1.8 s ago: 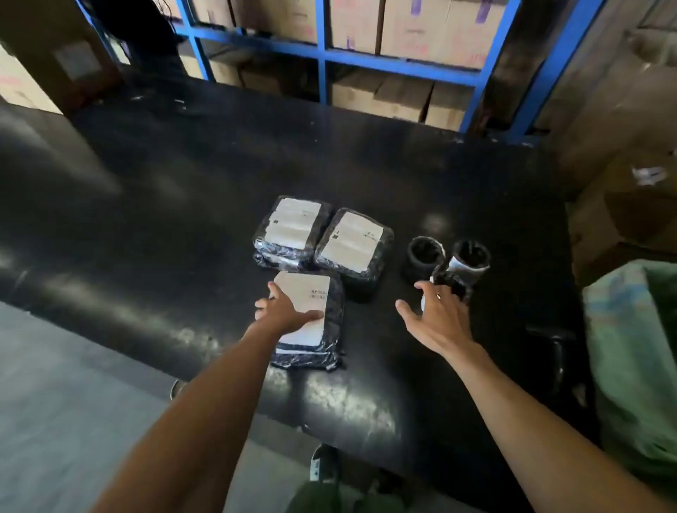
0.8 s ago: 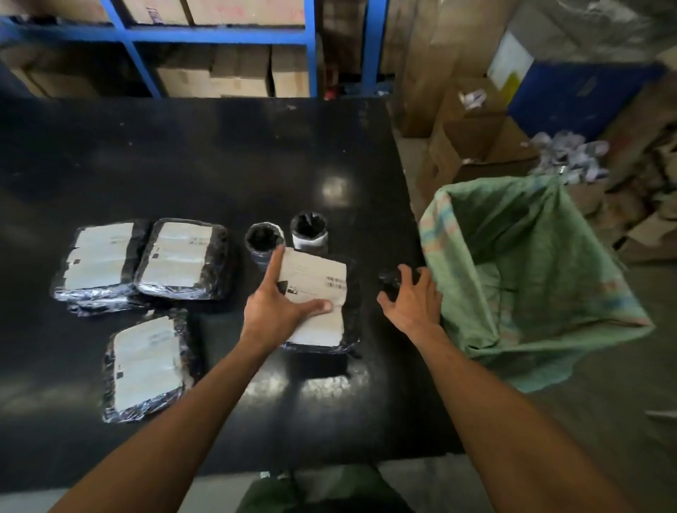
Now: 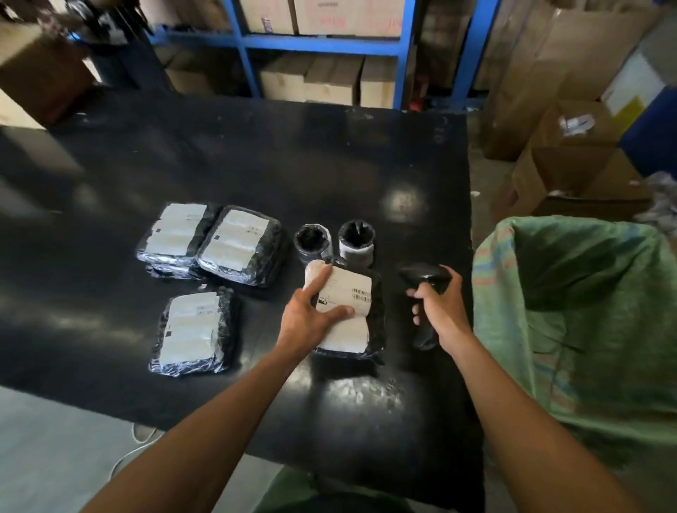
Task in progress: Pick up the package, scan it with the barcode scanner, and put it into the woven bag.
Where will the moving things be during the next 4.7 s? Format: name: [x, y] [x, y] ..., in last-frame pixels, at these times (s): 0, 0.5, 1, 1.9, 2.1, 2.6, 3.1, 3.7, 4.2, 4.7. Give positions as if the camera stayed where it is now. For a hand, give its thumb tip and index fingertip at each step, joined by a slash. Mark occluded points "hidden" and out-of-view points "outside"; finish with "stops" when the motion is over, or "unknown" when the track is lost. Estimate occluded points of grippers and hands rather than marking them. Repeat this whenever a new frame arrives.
black-wrapped package with white label: [345, 310] [295, 288] [255, 287] [185, 319] [205, 318] [384, 304] [585, 294] [498, 309] [486, 321] [493, 317]
black handheld barcode scanner: [425, 296] [346, 294] [311, 295] [292, 353] [295, 353] [289, 342] stops
left hand: [352, 311]/[331, 266] [308, 286]/[280, 249] [267, 287]/[235, 250] [192, 315]/[165, 283] [209, 315]/[184, 281] [382, 291]/[364, 252] [541, 239]/[509, 222] [529, 243]/[506, 215] stops
right hand: [420, 289]/[436, 270] [336, 261]/[344, 253] [297, 266]/[305, 259] [269, 349]/[292, 325] [272, 339]/[303, 312] [415, 285]/[424, 275] [636, 286]/[644, 284] [515, 290]/[522, 289] [501, 309]/[507, 308] [491, 315]/[521, 300]

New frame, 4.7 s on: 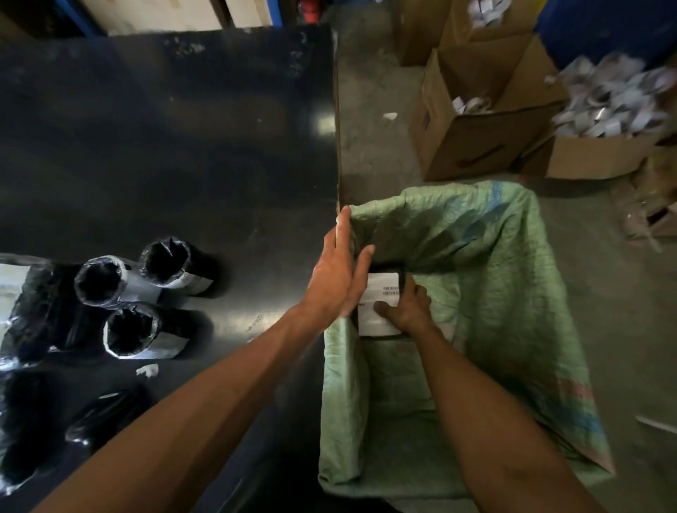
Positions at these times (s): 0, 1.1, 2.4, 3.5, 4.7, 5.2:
black-wrapped package with white label: [19, 428] [19, 428] [6, 431] outside outside [254, 404]
black handheld barcode scanner: [104, 423] [104, 423] [97, 438] outside [100, 434] [100, 434]
left hand: [372, 246]/[345, 205] [63, 362]/[56, 353] outside outside outside [176, 379]/[165, 301]
right hand: [377, 304]/[412, 275] [148, 340]/[184, 301] [47, 458]/[65, 415] outside outside/[53, 361] [307, 348]/[360, 298]

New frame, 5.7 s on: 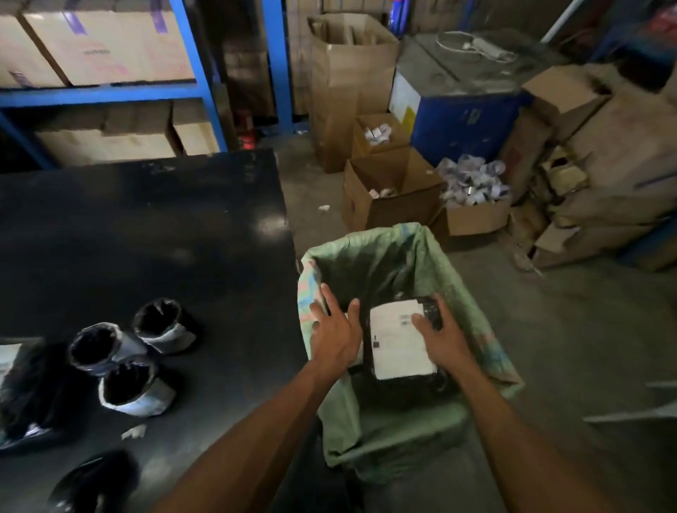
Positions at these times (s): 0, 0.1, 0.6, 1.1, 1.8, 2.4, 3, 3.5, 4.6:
black-wrapped package with white label: [404, 340] [395, 359] [364, 390] [362, 394] [367, 394] stops
black-wrapped package with white label: [19, 386] [19, 386] [19, 386] [19, 386] [19, 386] [19, 386] [2, 385] [26, 379] outside
black handheld barcode scanner: [93, 489] [93, 489] [93, 489] [93, 489] [93, 489] [93, 489] [93, 489] [82, 511] outside
left hand: [355, 302]/[326, 285] [353, 302]/[320, 284] [342, 302]/[308, 280] [348, 304]/[310, 286] [345, 311]/[312, 285] [188, 316]/[168, 301] outside outside outside
right hand: [417, 315]/[435, 294] [400, 330]/[413, 309] [372, 367]/[384, 354] [361, 427]/[362, 362] [360, 385]/[366, 364] [294, 295]/[311, 278] [14, 451]/[58, 397] outside/[87, 457] outside

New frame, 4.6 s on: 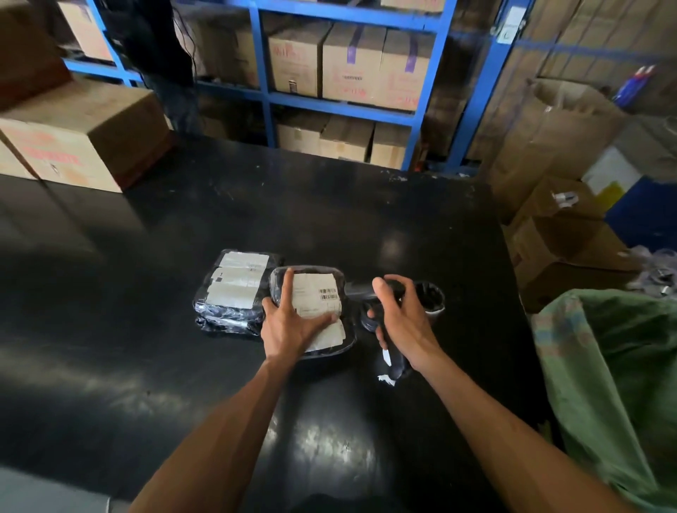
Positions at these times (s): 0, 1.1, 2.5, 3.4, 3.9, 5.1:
black-wrapped package with white label: [313, 311] [278, 304] [656, 392] [539, 385] [537, 382] hidden
black handheld barcode scanner: [385, 315] [360, 393] [365, 388] stops
left hand: [340, 316]/[290, 270] [307, 301]/[246, 267] [649, 330]/[604, 302] [600, 318]/[573, 288] [600, 318]/[570, 288] [332, 291]/[307, 273]
right hand: [376, 280]/[381, 280] [349, 385]/[372, 363] outside [560, 357]/[571, 348] [535, 374]/[534, 348] [397, 331]/[397, 301]

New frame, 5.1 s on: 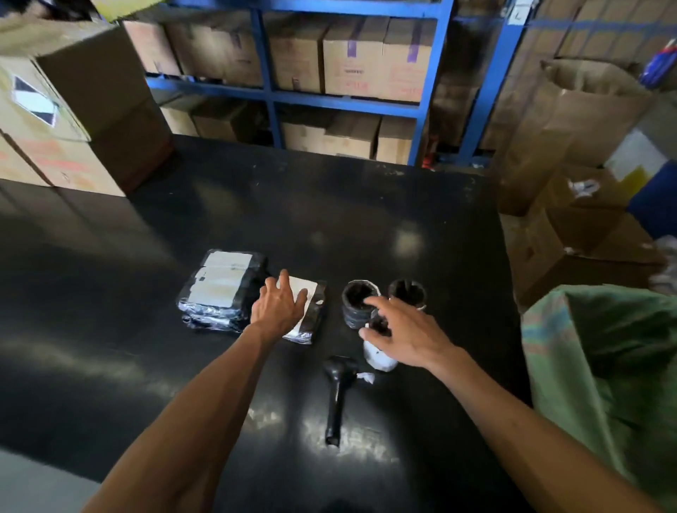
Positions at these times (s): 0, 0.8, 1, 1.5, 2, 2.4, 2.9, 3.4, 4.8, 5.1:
flat black package with white label: [299, 309] [301, 313] [298, 316] [289, 327] [280, 327] [242, 327] [193, 329] [318, 323] [578, 460] [581, 457]
black handheld barcode scanner: [337, 391] [344, 373] [349, 363] [348, 334] [348, 338] [330, 353] [285, 371] stops
left hand: [305, 290]/[282, 272] [316, 319]/[281, 267] [315, 321]/[277, 279] [306, 329]/[269, 290] [303, 331]/[262, 286] [266, 322]/[213, 294] [221, 323]/[159, 297] [336, 326]/[290, 275] [603, 363]/[568, 326] [599, 363]/[567, 324]
right hand: [360, 331]/[366, 300] [333, 364]/[335, 351] [336, 349]/[336, 346] [338, 304]/[344, 301] [338, 307]/[344, 302] [320, 343]/[333, 323] [269, 360]/[300, 343] [375, 293]/[373, 281] [576, 438]/[595, 426] [570, 493]/[577, 414]

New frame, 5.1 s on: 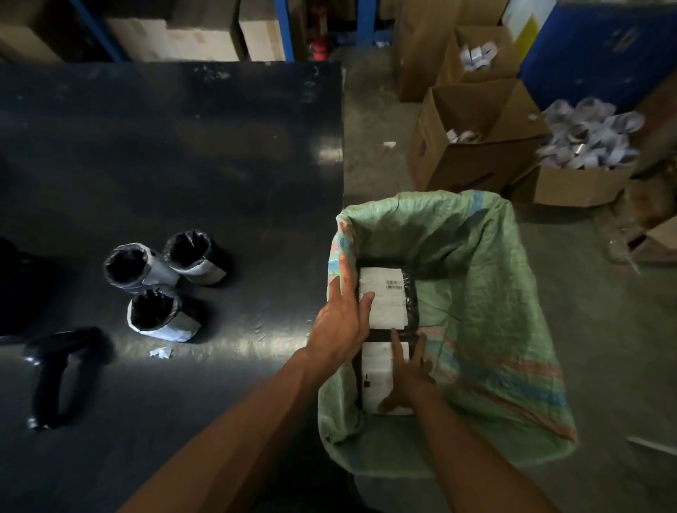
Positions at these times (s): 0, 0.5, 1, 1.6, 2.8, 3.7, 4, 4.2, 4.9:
flat black package with white label: [387, 376] [389, 378] [392, 392] hidden hidden hidden hidden hidden hidden
black handheld barcode scanner: [53, 369] [53, 369] [53, 369] [53, 369] [23, 318] outside outside outside outside
left hand: [372, 293]/[344, 255] [373, 297]/[345, 257] [288, 296]/[278, 283] outside outside outside outside outside outside
right hand: [378, 408]/[399, 330] [387, 400]/[398, 332] [377, 297]/[390, 296] [24, 286]/[68, 264] outside/[10, 291] outside outside outside [12, 322]/[54, 288]

